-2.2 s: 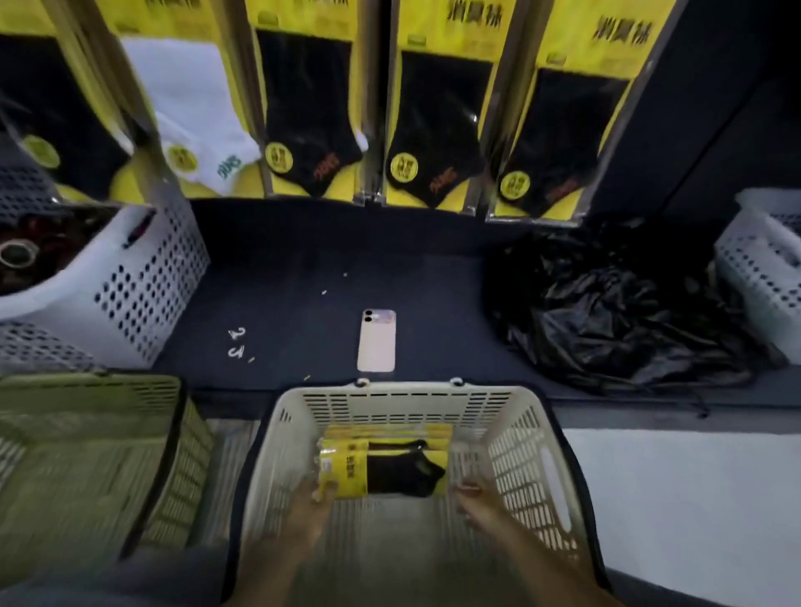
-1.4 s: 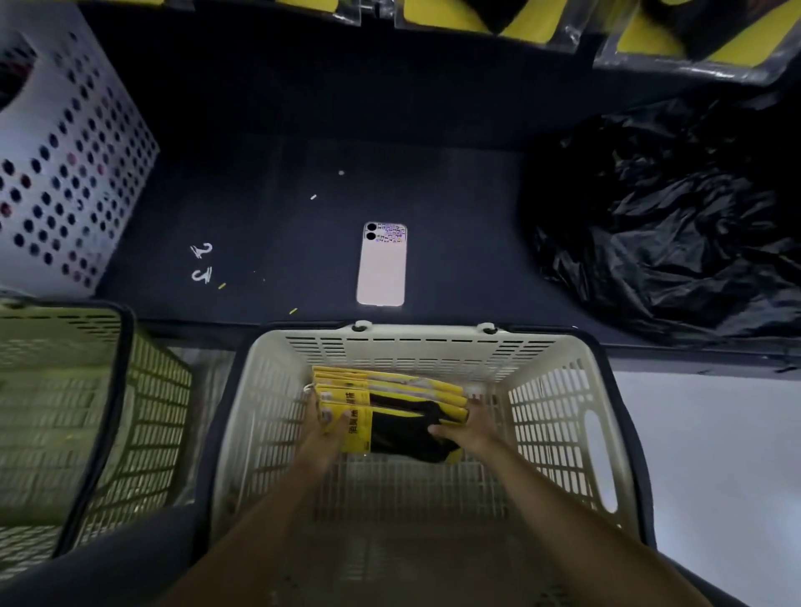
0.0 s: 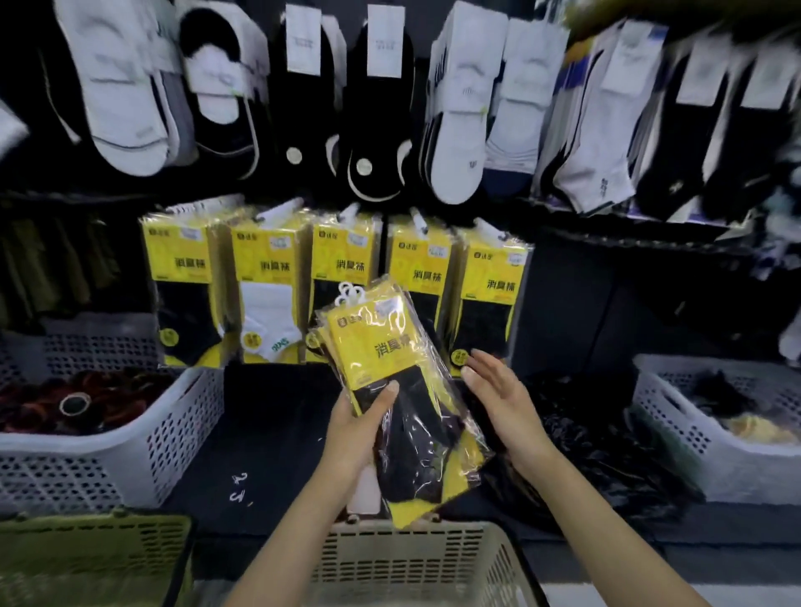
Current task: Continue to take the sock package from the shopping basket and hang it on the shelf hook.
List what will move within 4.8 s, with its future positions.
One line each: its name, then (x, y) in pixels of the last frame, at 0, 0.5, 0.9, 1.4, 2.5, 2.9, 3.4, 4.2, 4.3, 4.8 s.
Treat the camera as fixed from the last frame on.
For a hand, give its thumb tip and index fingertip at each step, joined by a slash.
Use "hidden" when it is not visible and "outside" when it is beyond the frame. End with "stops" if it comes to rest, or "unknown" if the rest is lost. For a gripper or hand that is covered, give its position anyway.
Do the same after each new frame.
yellow pack of black socks with green logo: (403, 407) (455, 387) (510, 333) (484, 307) (474, 294) (471, 289) hidden hidden hidden hidden
yellow pack of plain black socks: hidden (397, 364) (397, 320) (399, 282) (465, 337) (514, 327) (476, 308) (472, 299) (471, 298) (469, 292)
yellow pack of plain gray socks: hidden hidden hidden hidden (456, 255) (430, 245) (426, 237) (467, 254) (478, 266) (535, 263)
yellow pack of gray socks with lettering: hidden hidden hidden hidden hidden hidden hidden (411, 241) (412, 296) (400, 280)
left hand: (395, 383)/(387, 372) (412, 326)/(416, 323) (383, 257)/(380, 266) (387, 228)/(383, 255) (421, 257)/(427, 284) (395, 231)/(383, 268) (396, 238)/(408, 250) (433, 260)/(435, 282) (415, 256)/(412, 291) (392, 238)/(394, 270)
right hand: (458, 372)/(466, 348) (469, 327)/(464, 328) (535, 290)/(525, 291) (496, 270)/(498, 273) (496, 277)/(487, 281) (538, 272)/(533, 273) (496, 264)/(499, 266) (466, 257)/(464, 273) (478, 268)/(472, 270) (537, 270)/(531, 268)

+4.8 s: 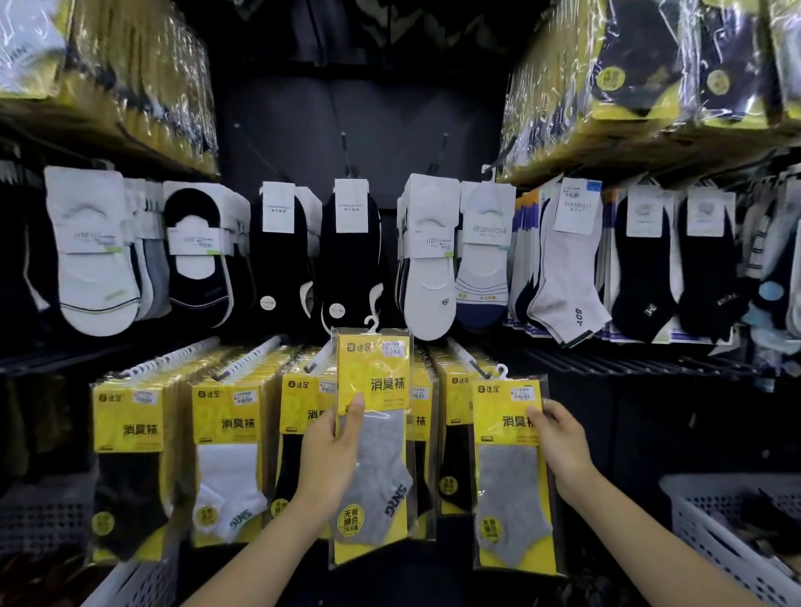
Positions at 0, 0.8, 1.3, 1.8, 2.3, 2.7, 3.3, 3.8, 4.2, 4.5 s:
yellow pack of plain gray socks: (513, 476) (477, 422) (477, 422) hidden hidden hidden hidden hidden hidden hidden
yellow pack of gray socks with lettering: (373, 444) (385, 451) (459, 512) (518, 470) (479, 449) stops
left hand: (361, 395)/(365, 432) (372, 405)/(377, 430) (454, 458)/(462, 476) (488, 415)/(461, 400) (468, 404)/(431, 388) (469, 388)/(434, 374) (472, 397)/(445, 385) (475, 418)/(442, 393) (421, 405)/(400, 371) (388, 412)/(357, 388)
right hand: (528, 408)/(521, 407) (503, 424)/(509, 433) (489, 428)/(481, 429) (523, 398)/(523, 400) (487, 389)/(504, 379) (480, 384)/(482, 370) (478, 399)/(476, 382) (488, 415)/(497, 387) (484, 419)/(487, 401) (415, 417)/(437, 393)

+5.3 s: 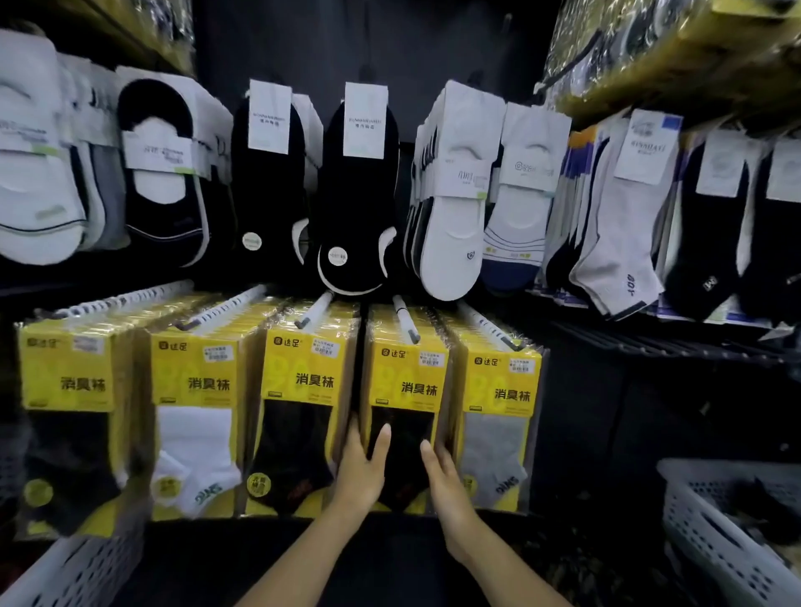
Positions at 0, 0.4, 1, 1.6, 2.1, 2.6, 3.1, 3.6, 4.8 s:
left hand: (387, 425)/(357, 408) (397, 451)/(356, 424) (281, 391)/(253, 367) (284, 393)/(268, 371) (300, 459)/(272, 440) (247, 459)/(232, 424) (170, 376)/(145, 354) (181, 433)/(171, 410) (58, 385)/(37, 360)
right hand: (421, 437)/(432, 432) (420, 459)/(430, 445) (336, 407)/(359, 377) (328, 401)/(353, 396) (325, 450)/(346, 446) (324, 439)/(358, 409) (212, 378)/(255, 348) (224, 453)/(258, 428) (90, 381)/(150, 353)

